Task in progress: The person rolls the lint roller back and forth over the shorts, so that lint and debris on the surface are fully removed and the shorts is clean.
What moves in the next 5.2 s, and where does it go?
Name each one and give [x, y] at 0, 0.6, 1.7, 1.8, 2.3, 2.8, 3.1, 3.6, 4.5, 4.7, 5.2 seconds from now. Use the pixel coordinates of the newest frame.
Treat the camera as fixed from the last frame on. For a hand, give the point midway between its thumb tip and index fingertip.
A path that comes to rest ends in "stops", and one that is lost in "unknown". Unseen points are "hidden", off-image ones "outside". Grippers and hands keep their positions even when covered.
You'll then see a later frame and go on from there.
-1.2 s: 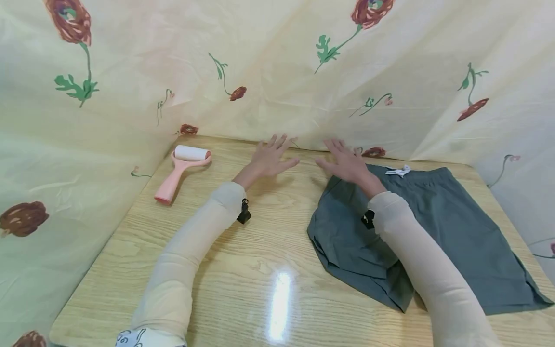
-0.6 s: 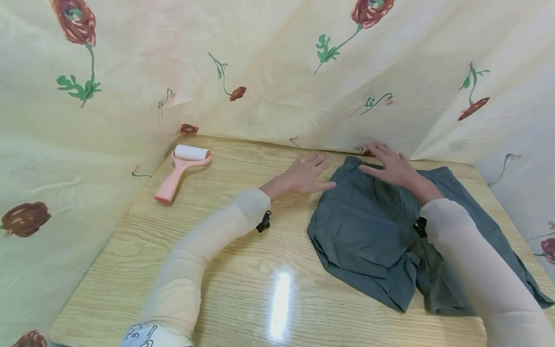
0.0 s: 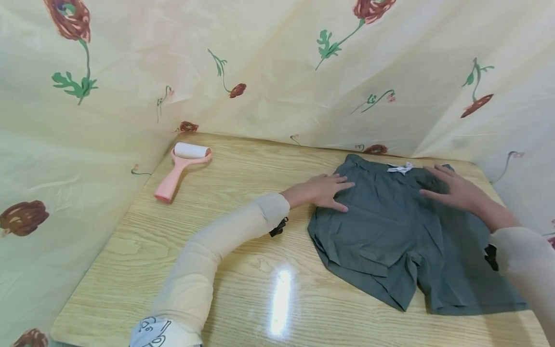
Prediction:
gray-green shorts with white drawstring: [412, 224] [408, 225] [347, 216] [340, 215] [318, 210] [298, 206] stops
right hand: [432, 179] [448, 196] [398, 198] [393, 197] [370, 193] [353, 191] stops

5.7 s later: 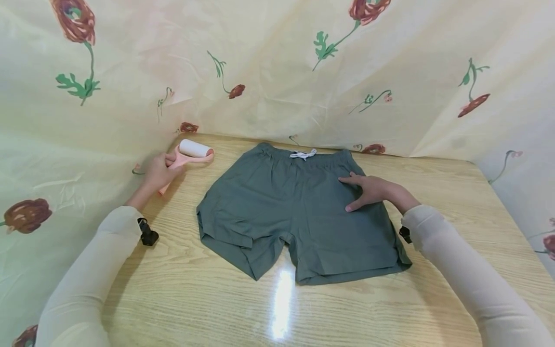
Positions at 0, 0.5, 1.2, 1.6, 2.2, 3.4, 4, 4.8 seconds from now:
pink lint roller: [186, 159] [189, 154] [222, 148] [251, 150] [295, 155] [317, 173] [313, 174] [294, 175]
left hand: [187, 162] [190, 158] [221, 150] [248, 152] [293, 155] [316, 170] [311, 173] [292, 172]

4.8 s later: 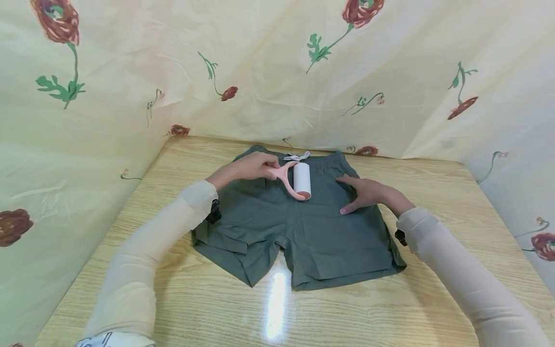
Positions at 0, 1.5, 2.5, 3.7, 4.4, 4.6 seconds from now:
pink lint roller: [289, 177] [252, 175] [223, 173] [234, 163] [286, 175] [293, 183]
left hand: [286, 174] [250, 173] [220, 171] [230, 160] [283, 170] [291, 177]

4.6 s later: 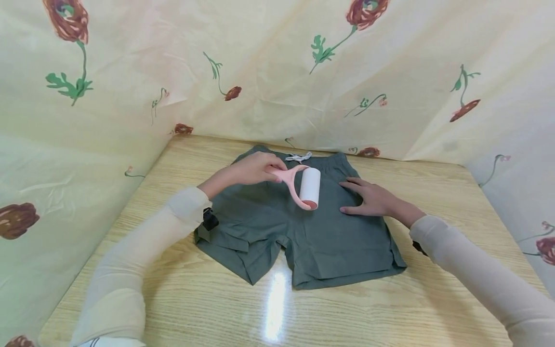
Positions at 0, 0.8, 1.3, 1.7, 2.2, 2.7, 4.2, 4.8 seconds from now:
pink lint roller: [296, 182] [313, 200] [313, 200] [305, 201] [288, 198] [273, 196] [225, 184] [215, 180]
left hand: [293, 176] [312, 194] [312, 196] [303, 197] [286, 195] [270, 193] [221, 181] [211, 175]

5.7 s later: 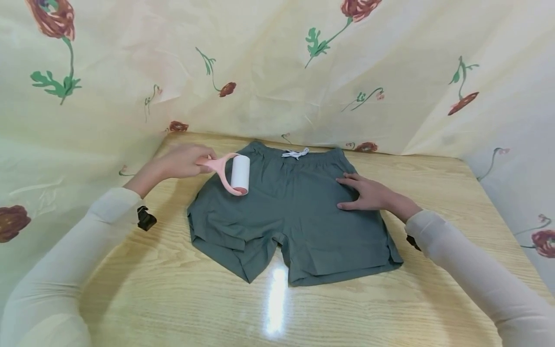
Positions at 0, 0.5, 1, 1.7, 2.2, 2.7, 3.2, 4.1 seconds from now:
pink lint roller: [225, 170] [264, 168] [298, 174] [313, 180] [299, 178] [285, 177] [273, 176] [250, 175]
left hand: [223, 166] [261, 166] [296, 171] [313, 176] [299, 175] [283, 175] [271, 173] [247, 173]

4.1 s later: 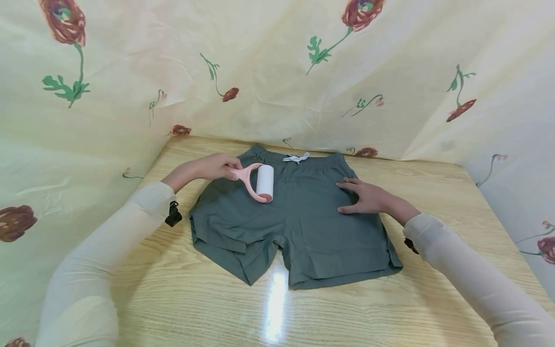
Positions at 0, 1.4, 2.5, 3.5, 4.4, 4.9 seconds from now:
pink lint roller: [251, 178] [216, 176] [203, 173] [263, 175] [314, 204] [314, 206]
left hand: [249, 176] [213, 173] [200, 169] [261, 169] [313, 195] [314, 199]

